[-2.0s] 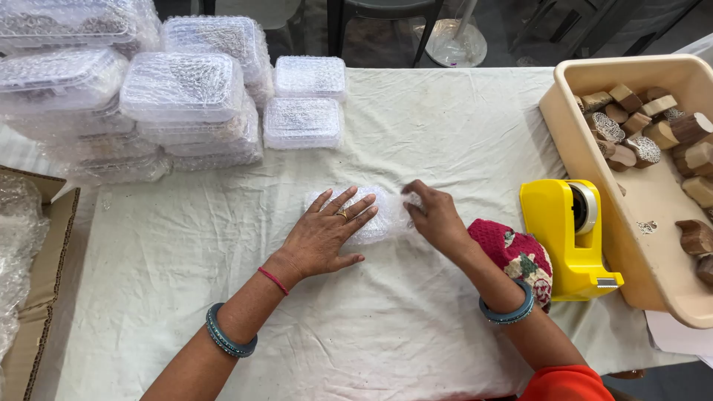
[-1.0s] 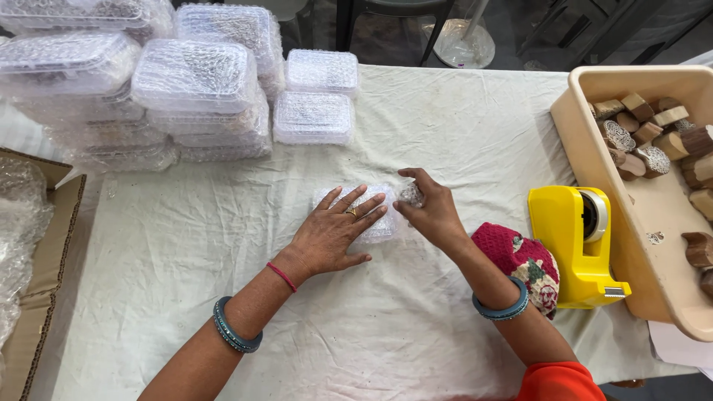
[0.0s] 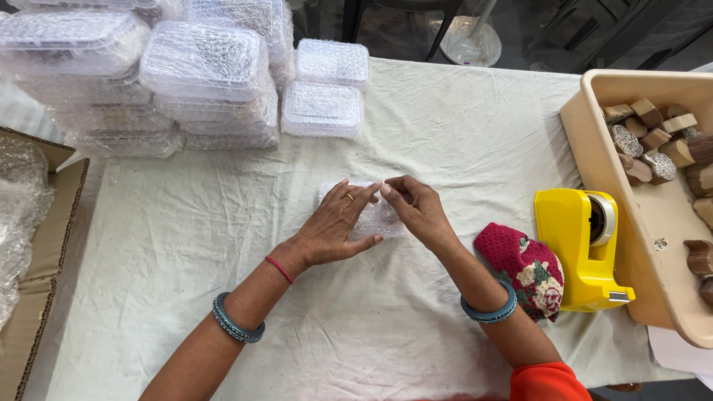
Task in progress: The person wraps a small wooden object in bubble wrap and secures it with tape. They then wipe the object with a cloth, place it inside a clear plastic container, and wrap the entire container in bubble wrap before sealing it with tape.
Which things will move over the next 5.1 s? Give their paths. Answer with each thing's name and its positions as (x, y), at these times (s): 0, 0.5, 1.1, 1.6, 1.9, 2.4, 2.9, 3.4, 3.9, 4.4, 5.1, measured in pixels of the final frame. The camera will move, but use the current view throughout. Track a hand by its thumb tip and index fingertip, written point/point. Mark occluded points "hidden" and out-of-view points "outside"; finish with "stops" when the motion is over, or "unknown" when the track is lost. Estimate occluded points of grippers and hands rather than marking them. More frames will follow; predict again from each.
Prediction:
left hand: (383, 239)/(379, 181) (373, 210)/(373, 201) (365, 205)/(370, 195) (357, 205)/(367, 173) (365, 206)/(369, 170) (356, 206)/(365, 170) (354, 230)/(347, 197) (371, 240)/(359, 197) (381, 243)/(361, 202) stops
right hand: (386, 186)/(386, 186) (405, 174)/(388, 176) (400, 222)/(394, 196) (382, 219)/(377, 194) (372, 207)/(373, 193) (377, 211)/(368, 197) (374, 218)/(364, 199) (368, 216)/(364, 207) (416, 189)/(412, 180) (383, 197)/(384, 190) (383, 198)/(381, 194)

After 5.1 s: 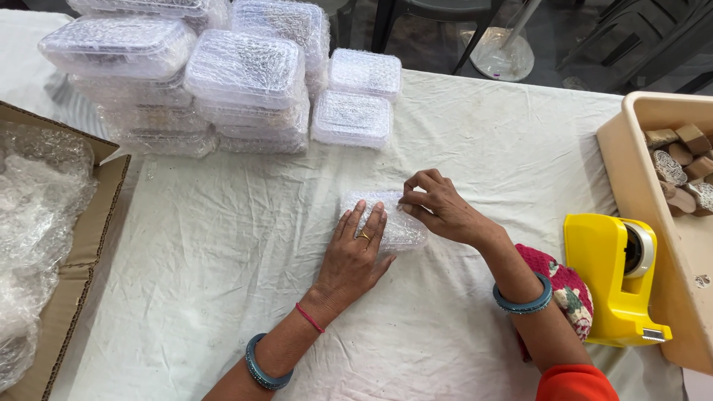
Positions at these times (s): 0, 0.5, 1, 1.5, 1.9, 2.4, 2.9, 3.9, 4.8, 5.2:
strip of clear tape: hidden hidden hidden hidden hidden hidden hidden (653, 305) (648, 342) (651, 350)
right hand: (403, 212)/(401, 208) (404, 213)/(401, 210) (388, 205)/(387, 194) (400, 162)/(391, 148) (408, 211)/(400, 202) (397, 205)/(396, 196) (678, 288)/(677, 285) (662, 310)/(662, 317) (650, 347)/(645, 356) (659, 360)/(658, 372)

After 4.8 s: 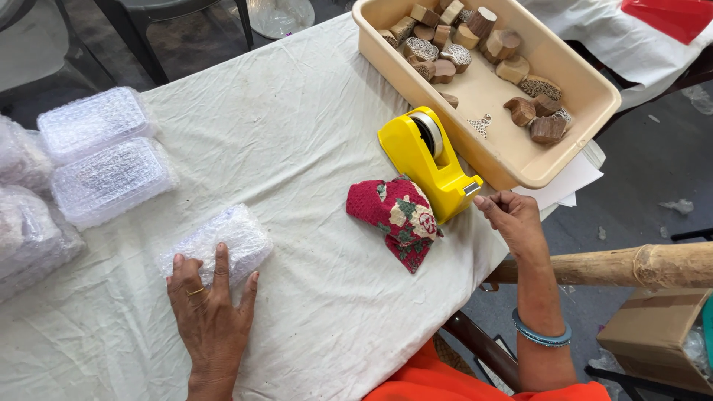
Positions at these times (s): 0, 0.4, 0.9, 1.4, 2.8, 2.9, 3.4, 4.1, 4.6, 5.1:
strip of clear tape: (477, 197) (484, 200) (277, 240) (207, 248) (232, 241) (224, 248) hidden hidden hidden hidden
left hand: (256, 280)/(222, 250) (253, 272)/(218, 246) (260, 275)/(226, 247) (261, 272)/(222, 244) (261, 277)/(227, 248) (262, 278)/(226, 248) (251, 282)/(222, 248) (242, 280)/(213, 256) (244, 287)/(205, 264) (241, 290)/(203, 261)
right hand: (478, 201)/(481, 209) (491, 204)/(496, 212) (279, 240)/(286, 234) (209, 249)/(204, 246) (242, 231)/(238, 227) (244, 243)/(223, 246) (259, 234)/(236, 242) (252, 257)/(238, 249) (493, 152)/(491, 149) (466, 181)/(465, 182)

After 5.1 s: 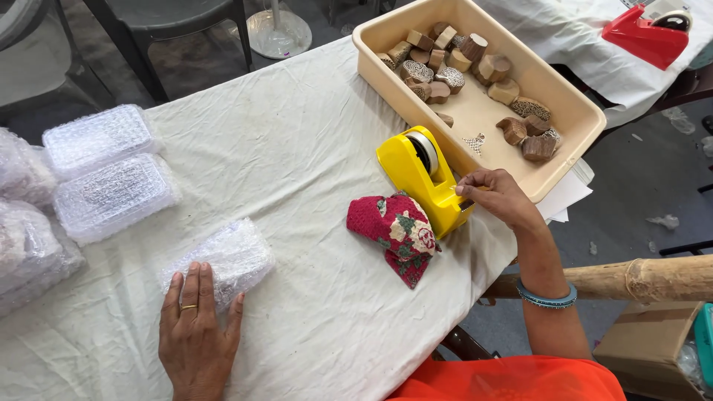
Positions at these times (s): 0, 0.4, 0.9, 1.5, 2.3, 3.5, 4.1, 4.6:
small bubble-wrapped plastic container: (219, 265) (220, 266) (221, 262) (219, 263) (205, 277) (209, 275) (210, 276) (217, 270)
strip of clear tape: (455, 186) (473, 188) (473, 213) (391, 227) (217, 286) (216, 290) (217, 293) (221, 289)
left hand: (241, 297)/(204, 268) (242, 297)/(204, 267) (238, 294)/(203, 265) (233, 296)/(198, 264) (223, 303)/(171, 263) (213, 307)/(184, 262) (197, 301)/(189, 263) (207, 296)/(195, 263)
right hand: (460, 190)/(459, 191) (479, 191)/(482, 199) (477, 216)/(480, 231) (398, 230)/(405, 233) (241, 286)/(209, 268) (231, 299)/(210, 284) (231, 301)/(213, 282) (242, 279)/(221, 281)

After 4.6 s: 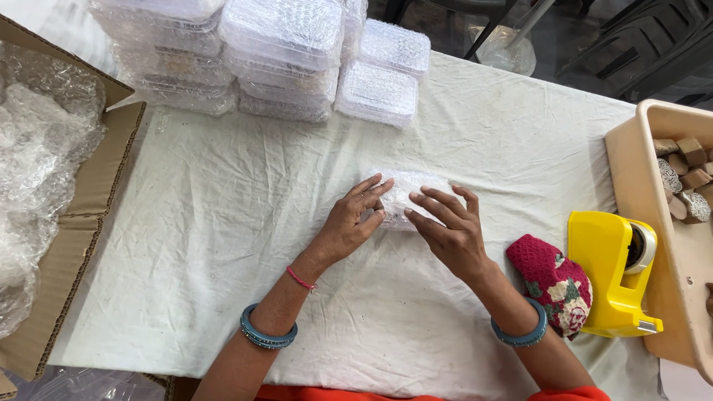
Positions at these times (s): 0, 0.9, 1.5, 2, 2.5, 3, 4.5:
left hand: (383, 212)/(393, 183) (379, 213)/(392, 184) (379, 212)/(392, 182) (380, 212)/(391, 183) (380, 213)/(392, 184) (387, 210)/(387, 212) (387, 204)/(385, 173)
right hand: (416, 222)/(406, 211) (391, 251)/(402, 212) (385, 234)/(397, 220) (409, 218)/(407, 217) (413, 219)/(409, 211) (418, 200)/(421, 205) (440, 202)/(442, 190)

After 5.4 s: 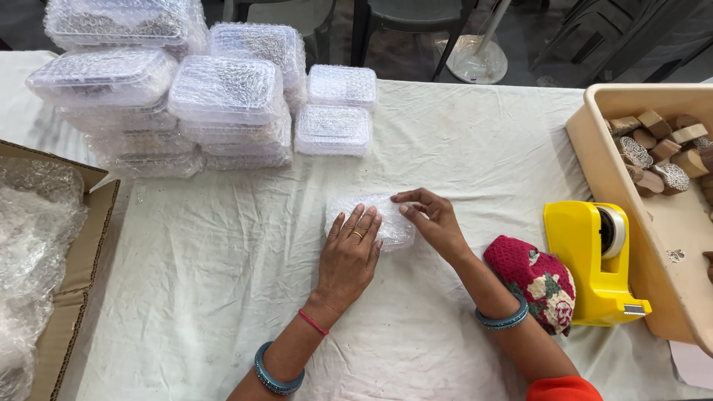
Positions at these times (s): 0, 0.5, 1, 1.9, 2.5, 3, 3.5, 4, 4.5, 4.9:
strip of clear tape: hidden hidden hidden (643, 295) (643, 322) (470, 249) (383, 212) (380, 212) (389, 214) hidden
left hand: (380, 241)/(378, 215) (382, 243)/(381, 217) (379, 247)/(379, 219) (374, 246)/(374, 213) (371, 235)/(373, 209) (377, 237)/(364, 196) (379, 236)/(359, 194) (378, 235)/(369, 202) stops
right hand: (400, 210)/(396, 202) (402, 215)/(396, 202) (682, 292)/(681, 288) (659, 321)/(655, 328) (650, 327)/(657, 331) (475, 249)/(476, 246) (382, 198)/(388, 205) (378, 205)/(388, 208) (392, 213)/(407, 198) (426, 191)/(435, 188)

